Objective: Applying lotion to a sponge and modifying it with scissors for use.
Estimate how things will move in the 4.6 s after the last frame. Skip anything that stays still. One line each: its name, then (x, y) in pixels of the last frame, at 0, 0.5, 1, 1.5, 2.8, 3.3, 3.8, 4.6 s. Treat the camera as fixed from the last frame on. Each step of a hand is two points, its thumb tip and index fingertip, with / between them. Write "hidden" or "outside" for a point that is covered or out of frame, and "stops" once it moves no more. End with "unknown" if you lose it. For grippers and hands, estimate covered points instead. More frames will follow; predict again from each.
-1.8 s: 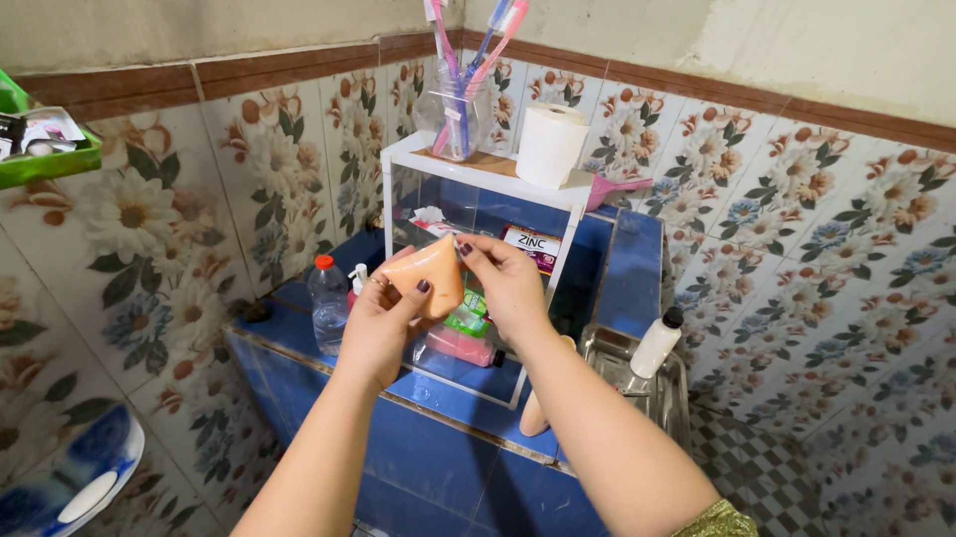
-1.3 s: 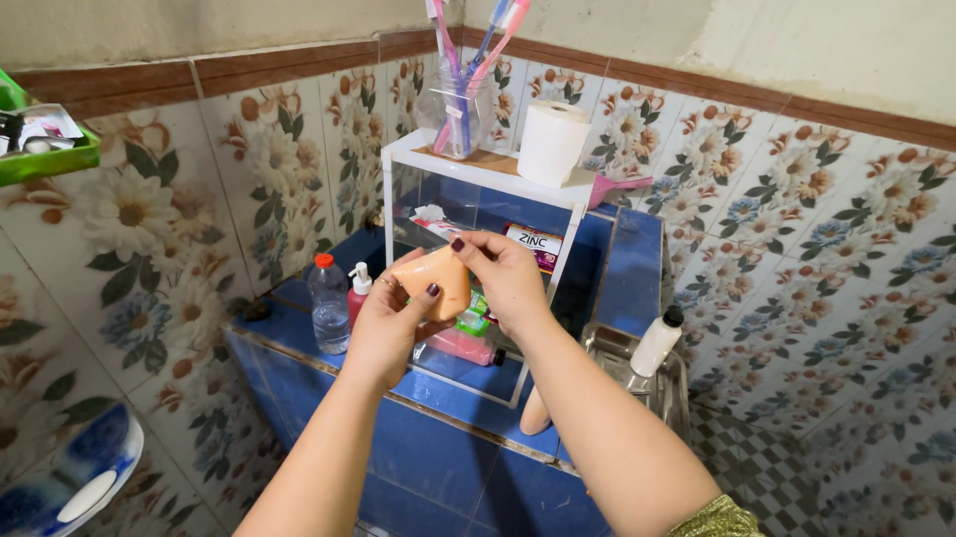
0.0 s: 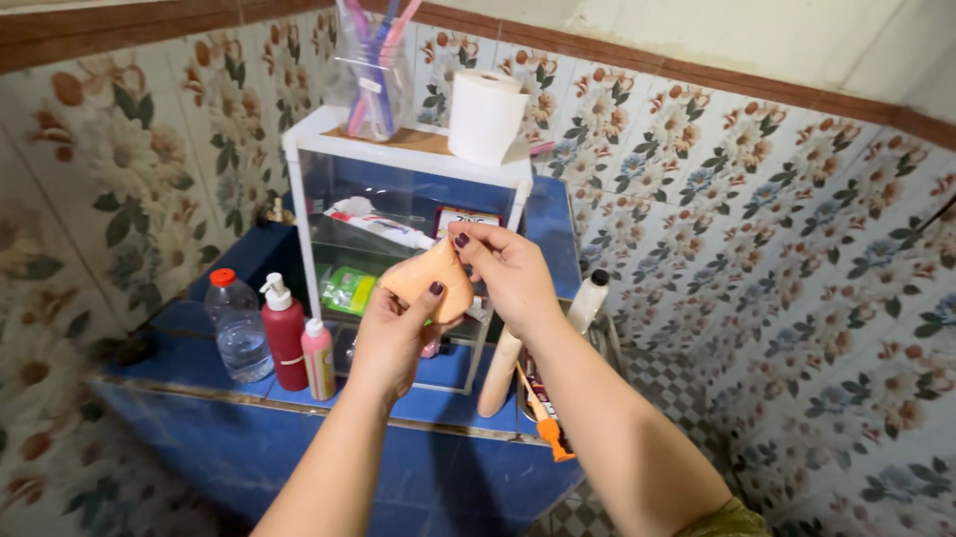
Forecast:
peach-colored soft pouch: (430, 279) (538, 281) (572, 338) (560, 374) (556, 374) (562, 374) (570, 375) (421, 376)
left hand: (439, 289)/(433, 263) (567, 283)/(554, 263) (601, 333)/(592, 321) (580, 362)/(572, 354) (573, 362)/(568, 356) (581, 362)/(577, 355) (597, 367)/(588, 355) (433, 379)/(417, 361)
right hand: (462, 239)/(450, 229) (606, 240)/(591, 228) (610, 295)/(599, 288) (564, 356)/(562, 354) (568, 363)/(561, 362) (575, 363)/(572, 360) (605, 346)/(592, 348) (449, 396)/(440, 350)

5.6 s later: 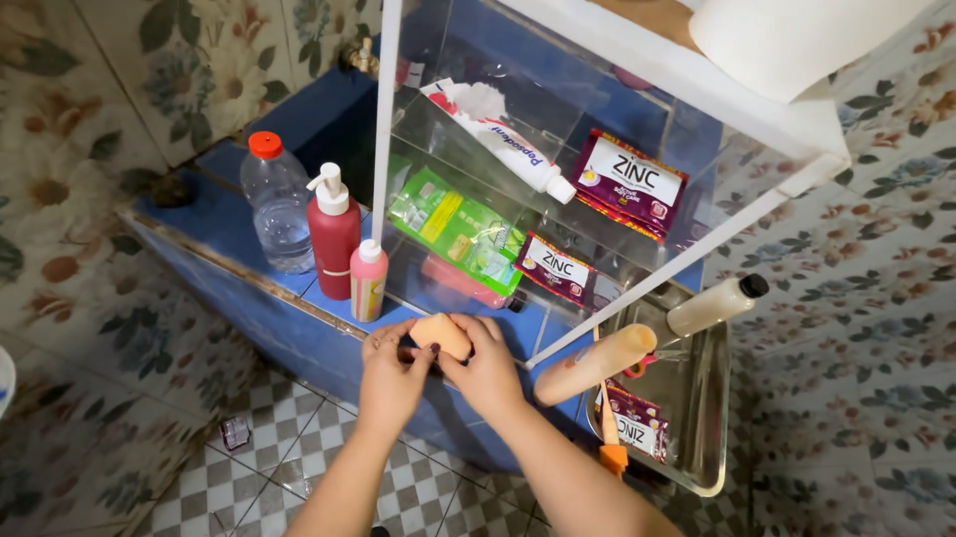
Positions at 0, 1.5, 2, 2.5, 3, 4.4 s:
peach-colored soft pouch: (441, 336) hidden (459, 348) stops
pink-handled scissors: (645, 361) (645, 361) (645, 361) (645, 361) (660, 376) (677, 371)
left hand: (431, 345)/(412, 321) (597, 401)/(573, 338) (854, 446)/(846, 384) (783, 419)/(775, 379) (706, 409)/(704, 379) (705, 387)/(704, 367)
right hand: (442, 353)/(454, 316) (613, 412)/(682, 353) (859, 450)/outside (810, 419)/(851, 395) (734, 409)/(747, 382) (782, 392)/(774, 391)

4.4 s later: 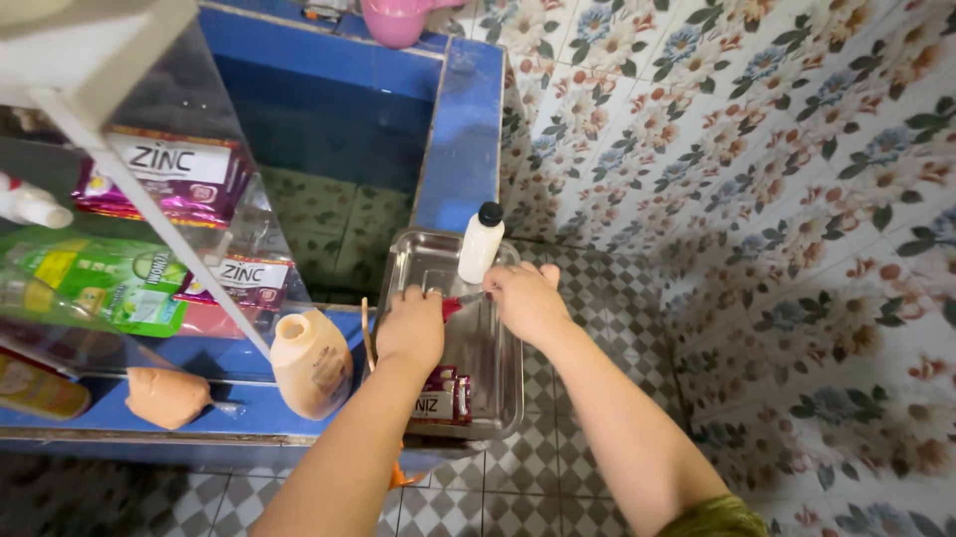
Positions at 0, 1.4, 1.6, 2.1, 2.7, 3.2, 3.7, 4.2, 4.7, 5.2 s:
peach-colored soft pouch: (167, 397) (167, 397) (167, 397) (167, 397) (167, 397) (167, 397) (167, 397) (167, 397) (163, 375) (170, 375)
pink-handled scissors: (454, 304) (430, 281) (426, 285) (363, 334) (108, 417) outside (117, 429) (177, 404) (199, 376) (197, 376)
left hand: (431, 316)/(431, 296) (412, 319)/(419, 304) (396, 336)/(411, 313) (330, 437)/(345, 379) outside/(35, 493) outside (45, 511)/(69, 471) (83, 473)/(102, 445) (122, 420)/(76, 382) (131, 415)/(88, 381)
right hand: (494, 292)/(489, 293) (452, 314)/(441, 299) (451, 321)/(437, 305) (402, 384)/(388, 359) (115, 512)/(81, 473) outside (53, 512)/(65, 461) (123, 456)/(139, 411) (142, 414)/(158, 377) (138, 411)/(160, 374)

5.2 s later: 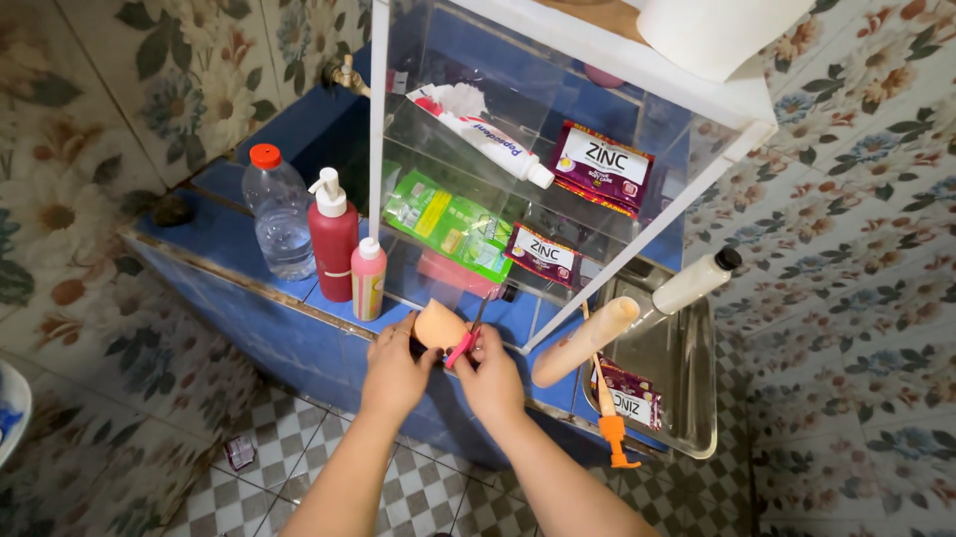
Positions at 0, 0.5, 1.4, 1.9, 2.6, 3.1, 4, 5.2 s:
peach-colored soft pouch: (439, 327) (430, 331) (429, 329) (453, 348) (454, 357) (412, 354) (397, 282) (448, 260)
pink-handled scissors: (471, 336) (471, 337) (521, 330) (511, 304) (500, 297) (486, 314) (525, 305) (583, 267)
left hand: (436, 353)/(410, 313) (435, 354)/(407, 329) (441, 382)/(415, 332) (468, 400)/(437, 338) (468, 413)/(437, 349) (420, 433)/(387, 365) (409, 374)/(361, 278) (474, 350)/(433, 255)
right hand: (455, 352)/(472, 327) (452, 353)/(464, 326) (494, 364)/(505, 321) (492, 355)/(490, 296) (493, 348)/(480, 292) (499, 381)/(472, 296) (579, 390)/(522, 299) (626, 344)/(572, 257)

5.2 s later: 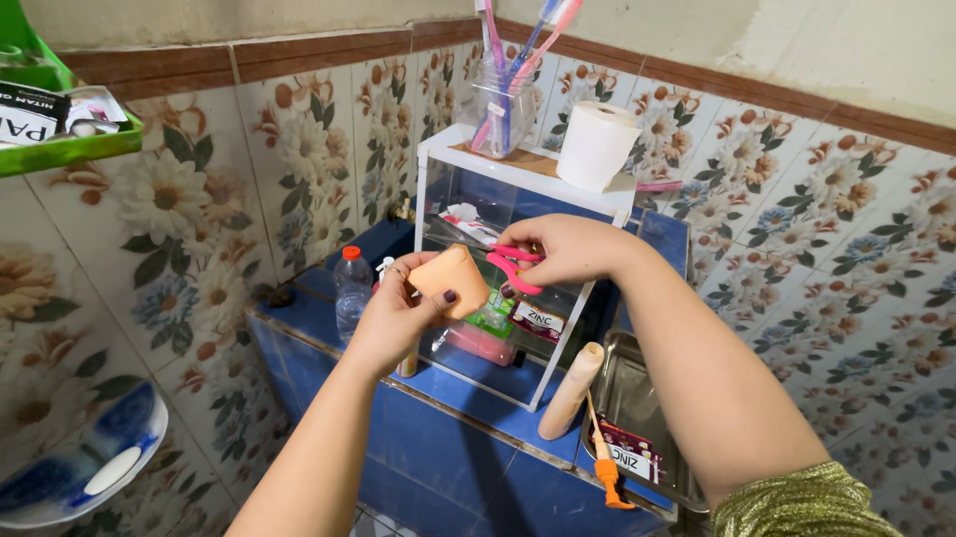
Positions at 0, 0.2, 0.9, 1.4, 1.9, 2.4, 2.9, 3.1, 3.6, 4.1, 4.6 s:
right hand: (517, 288)/(499, 259) (518, 288)/(501, 262) (522, 283)/(496, 267) (520, 293)/(502, 270) stops

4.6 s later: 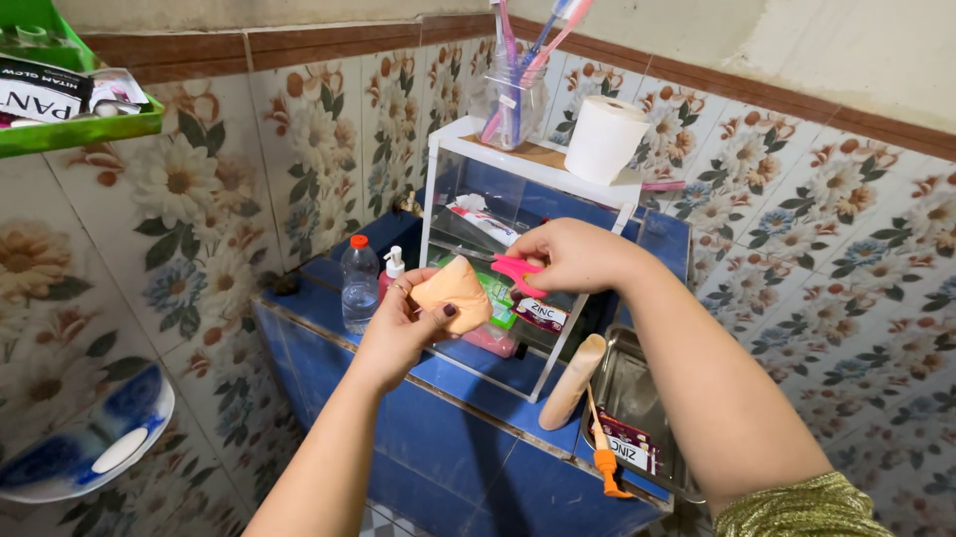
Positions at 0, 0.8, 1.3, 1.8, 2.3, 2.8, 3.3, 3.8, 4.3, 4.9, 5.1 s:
peach-colored soft pouch: (453, 295) (452, 309) (453, 310) (457, 311) (464, 300) (471, 304) (473, 307) (475, 312) (463, 311) stops
pink-handled scissors: (502, 264) (484, 231) (469, 235) (472, 236) (482, 232) (489, 233) (492, 232) (486, 237) (509, 220) (501, 229) (499, 244)
left hand: (451, 305)/(439, 274) (448, 316)/(437, 287) (450, 317)/(440, 289) (454, 317)/(443, 288) (463, 293)/(458, 271) (464, 279)/(465, 274) (467, 282)/(465, 278) (466, 284)/(466, 278) (455, 285)/(453, 280) (448, 289)/(446, 285) (448, 289)/(446, 285)
right hand: (523, 292)/(505, 271) (484, 265)/(476, 236) (466, 268)/(463, 244) (467, 269)/(464, 245) (474, 262)/(472, 235) (483, 268)/(477, 244) (485, 265)/(481, 239) (486, 269)/(478, 238) (493, 256)/(491, 230) (486, 258)/(488, 232) (497, 275)/(481, 236)

